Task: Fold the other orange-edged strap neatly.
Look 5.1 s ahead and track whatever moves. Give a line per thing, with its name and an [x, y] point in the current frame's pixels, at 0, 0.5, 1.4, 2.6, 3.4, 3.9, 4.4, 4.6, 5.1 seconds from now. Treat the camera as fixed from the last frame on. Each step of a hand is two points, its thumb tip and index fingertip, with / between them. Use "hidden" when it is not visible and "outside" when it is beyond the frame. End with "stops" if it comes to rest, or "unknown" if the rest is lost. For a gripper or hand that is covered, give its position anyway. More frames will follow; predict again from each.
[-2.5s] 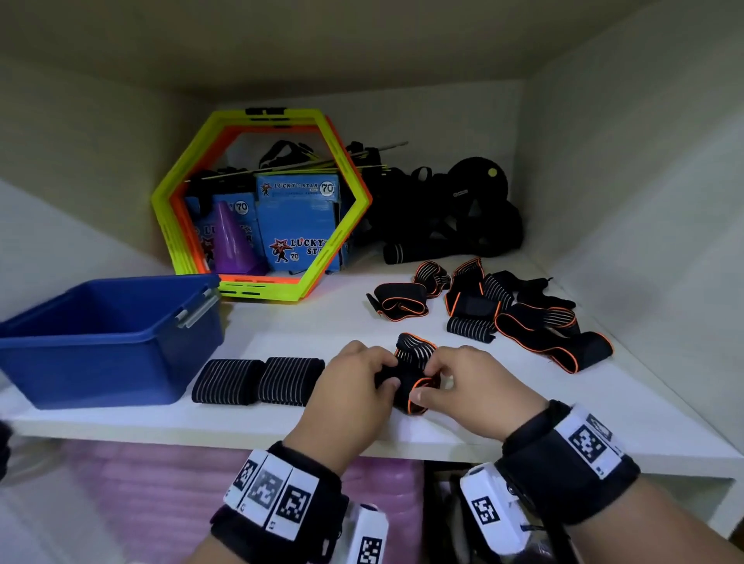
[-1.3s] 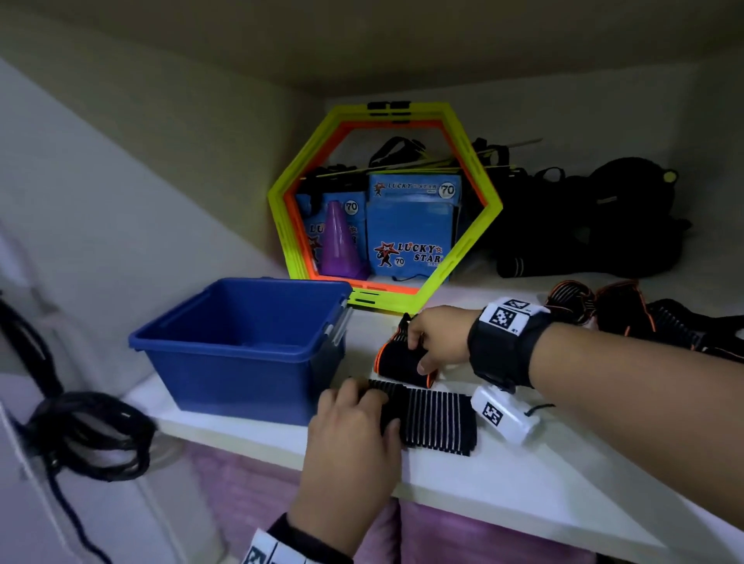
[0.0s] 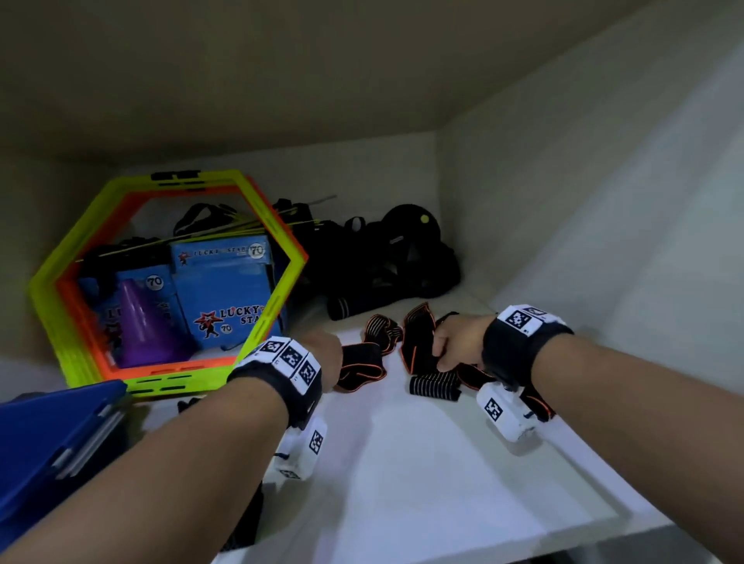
black strap with orange edges: [421, 341] [421, 343] [417, 352] [381, 235] [344, 311] [345, 324] [374, 352] [369, 360] [365, 365]
black strap with orange edges: [366, 357] [368, 356] [354, 357] [339, 275] [391, 378] [389, 382] hidden hidden hidden
left hand: [330, 379]/[327, 378] [338, 385]/[344, 369] [346, 393]/[337, 388] [306, 190]/[306, 180] [303, 201]/[319, 195] [297, 210]/[313, 197] [340, 241]/[331, 201] [319, 262]/[326, 204] [341, 263]/[353, 235]
right hand: [440, 368]/[437, 355] [435, 340]/[440, 330] [431, 362]/[433, 341] [401, 149]/[410, 133] [338, 227]/[346, 204] [330, 248]/[337, 209] [347, 234]/[358, 187] [364, 253]/[352, 194] [368, 262]/[356, 235]

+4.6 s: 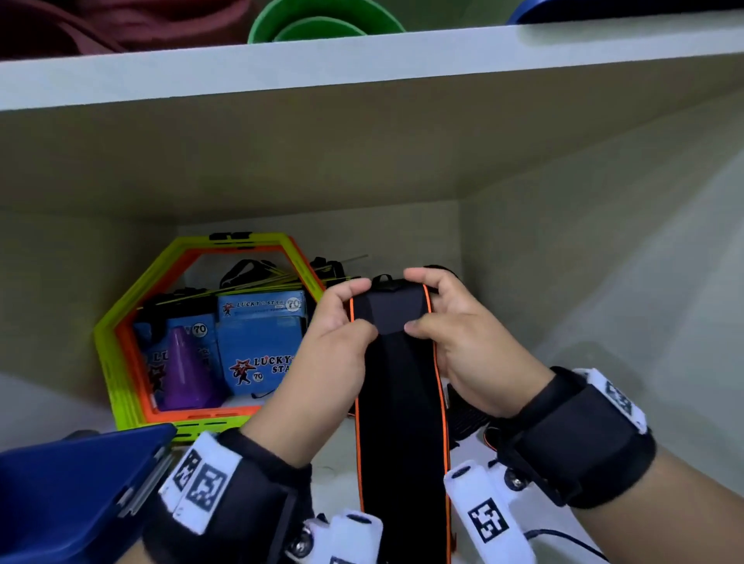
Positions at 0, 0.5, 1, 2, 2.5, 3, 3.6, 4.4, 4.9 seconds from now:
black strap with orange edges: [401, 419] [397, 419] [397, 436] [397, 504] [395, 502] [394, 495] [396, 500] [393, 509] [403, 507]
left hand: [369, 330]/[378, 282] [383, 329]/[394, 303] [370, 452]/[370, 406] [368, 404]/[370, 416] [370, 400]/[357, 422] [368, 394]/[363, 419] [370, 441]/[369, 457] outside/[392, 559] [374, 551]/[375, 548]
right hand: [410, 326]/[399, 274] [404, 326]/[395, 301] [421, 456]/[441, 426] [422, 417]/[428, 423] [393, 409]/[413, 427] [386, 403]/[396, 420] [395, 442]/[405, 453] outside [437, 562]/outside

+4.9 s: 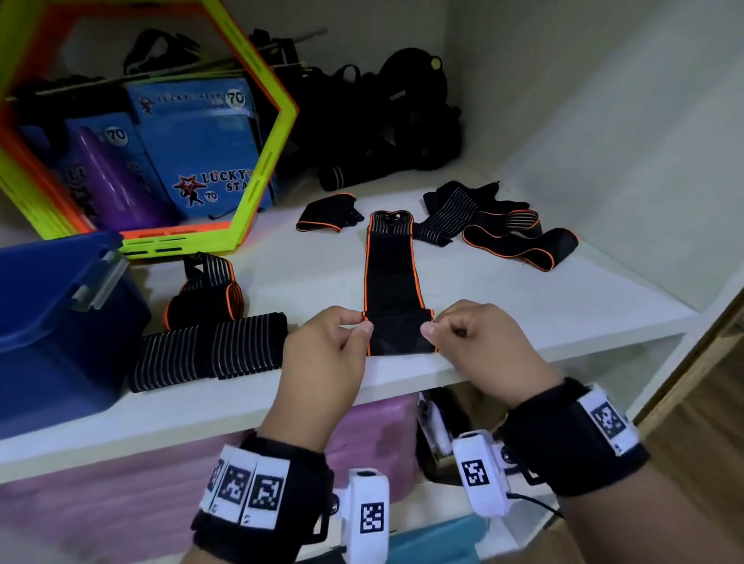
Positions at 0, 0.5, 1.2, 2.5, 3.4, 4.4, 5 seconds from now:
black strap with orange edges: [393, 285] [369, 298] [369, 292] [383, 287] [379, 296] [379, 304] [373, 307]
left hand: [366, 320]/[367, 319] [374, 334]/[373, 339] [356, 352]/[377, 334] [376, 335]/[362, 350] [366, 338]/[369, 325] [359, 319]/[343, 359] [363, 323]/[349, 314]
right hand: [425, 324]/[439, 354] [427, 326]/[440, 344] [419, 336]/[402, 326] [414, 324]/[414, 319] [399, 317]/[403, 301] [405, 312]/[450, 336] [404, 311]/[410, 300]

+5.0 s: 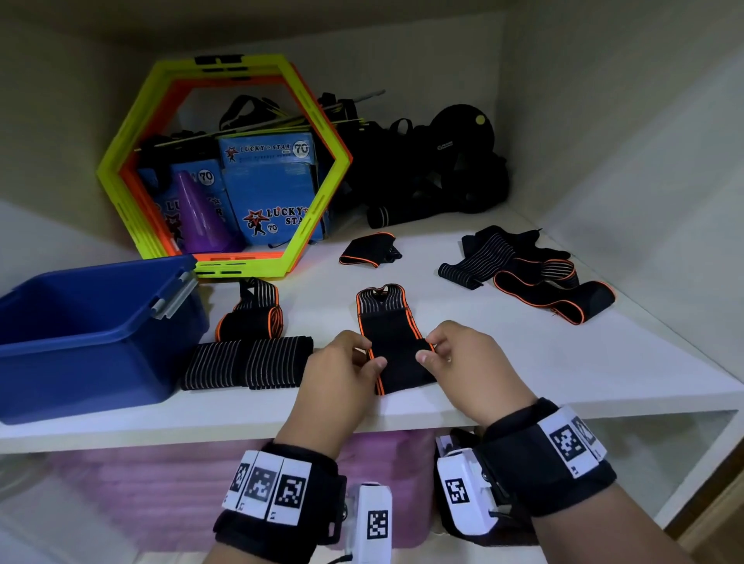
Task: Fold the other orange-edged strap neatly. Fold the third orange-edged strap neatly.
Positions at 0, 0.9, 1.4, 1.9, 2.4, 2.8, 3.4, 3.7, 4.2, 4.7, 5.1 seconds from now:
black strap with orange edges: [393, 342] [408, 341] [415, 339] [420, 339] [401, 329] [373, 321] [318, 316] [335, 329] stops
black strap with orange edges: [370, 250] [370, 250] [370, 250] [370, 250] [370, 250] [370, 250] [370, 250] [379, 246] [391, 258] [392, 251] [399, 258]
black strap with orange edges: [555, 292] [555, 292] [555, 292] [555, 292] [555, 292] [555, 292] [555, 292] [555, 284] [556, 273] [539, 275] [534, 292]
left hand: [381, 356]/[369, 346] [379, 390]/[392, 348] [387, 346]/[378, 349] [385, 342]/[381, 349] [383, 338]/[371, 322] [365, 307]/[364, 299] [319, 310]/[300, 305] [371, 248]/[345, 253] [405, 249]/[390, 238] [394, 268]/[389, 251] [406, 279]/[392, 269]
right hand: [420, 349]/[428, 339] [420, 386]/[427, 373] [439, 345]/[468, 371] [441, 342]/[459, 363] [421, 344]/[435, 350] [393, 316]/[389, 313] [354, 315]/[338, 307] [447, 278]/[447, 281] [562, 306]/[575, 296] [550, 319]/[559, 306] [553, 330]/[552, 318]

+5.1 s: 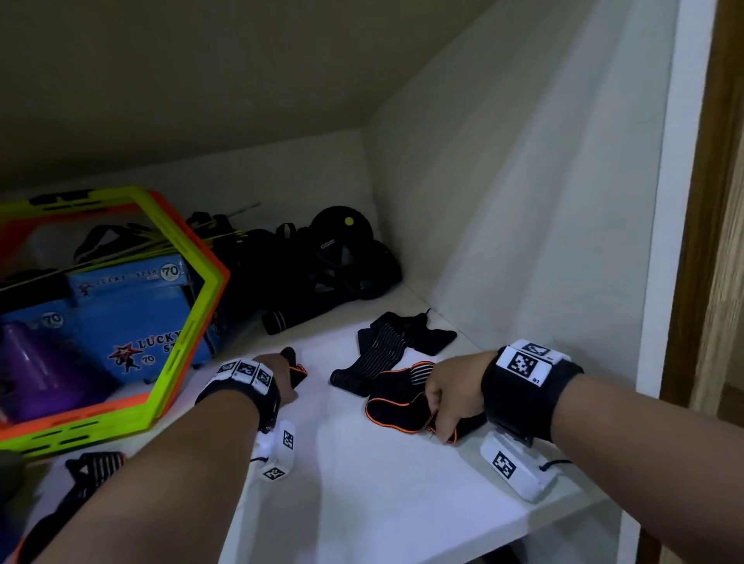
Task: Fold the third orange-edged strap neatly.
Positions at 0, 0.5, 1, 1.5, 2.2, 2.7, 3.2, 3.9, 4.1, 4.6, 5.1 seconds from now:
black strap with orange edges: [293, 369] [301, 388] [300, 423] [289, 434] [277, 424] [285, 389] [310, 376] [295, 399] [311, 400] [316, 418] [326, 417]
black strap with orange edges: [407, 404] [419, 412] [415, 435] [419, 417] [369, 367] [354, 398] [354, 398] [354, 398] [354, 398] hidden hidden
left hand: [296, 396]/[282, 387] [284, 357]/[297, 350] [291, 419]/[293, 392] [307, 380]/[294, 384] [283, 332]/[267, 341] [301, 313]/[282, 320] [255, 279]/[267, 303] [257, 312]/[251, 296] [295, 349]/[261, 284] [261, 312]/[235, 294] [294, 371]/[282, 312]
right hand: [438, 439]/[439, 420] [429, 401]/[424, 393] [421, 408]/[418, 412] [435, 378]/[421, 375] [402, 332]/[374, 298] [365, 331]/[351, 314] [306, 317]/[304, 278] [298, 300]/[303, 290] [299, 296]/[298, 277] [289, 344]/[287, 323] [308, 335]/[302, 298]

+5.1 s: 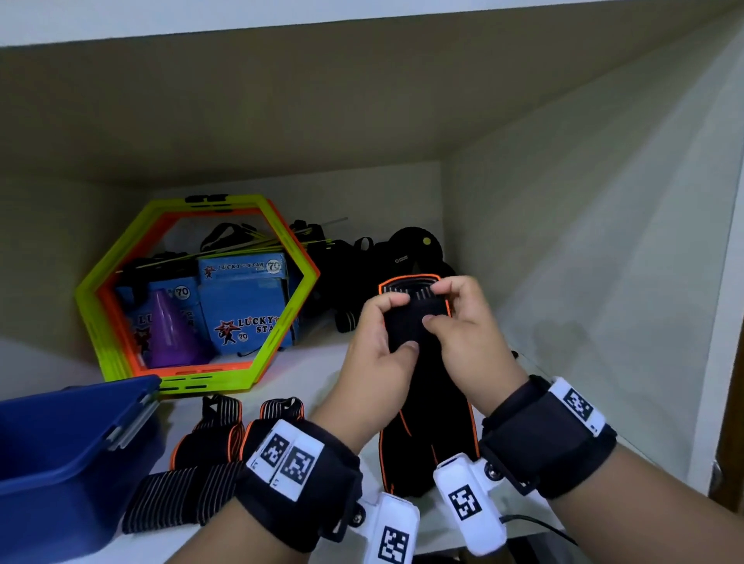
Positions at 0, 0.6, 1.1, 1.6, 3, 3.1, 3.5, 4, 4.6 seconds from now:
black strap with orange edges: [421, 390] [394, 355] [402, 344] [399, 449] [396, 454] [395, 456] [396, 460] [394, 464] [389, 449]
left hand: [411, 345]/[408, 299] [367, 295]/[363, 245] [373, 289]/[371, 240] [362, 364]/[374, 352] [396, 536]/[394, 497] [395, 526]/[391, 519] [380, 505]/[362, 552] [387, 511]/[386, 520] [375, 525]/[374, 526]
right hand: [427, 318]/[429, 290] [426, 353]/[431, 352] [403, 406]/[411, 389] [424, 496]/[423, 467] [462, 526]/[433, 480] [446, 521]/[431, 481] [427, 509]/[423, 487] [431, 511]/[418, 505] [425, 521]/[419, 506]

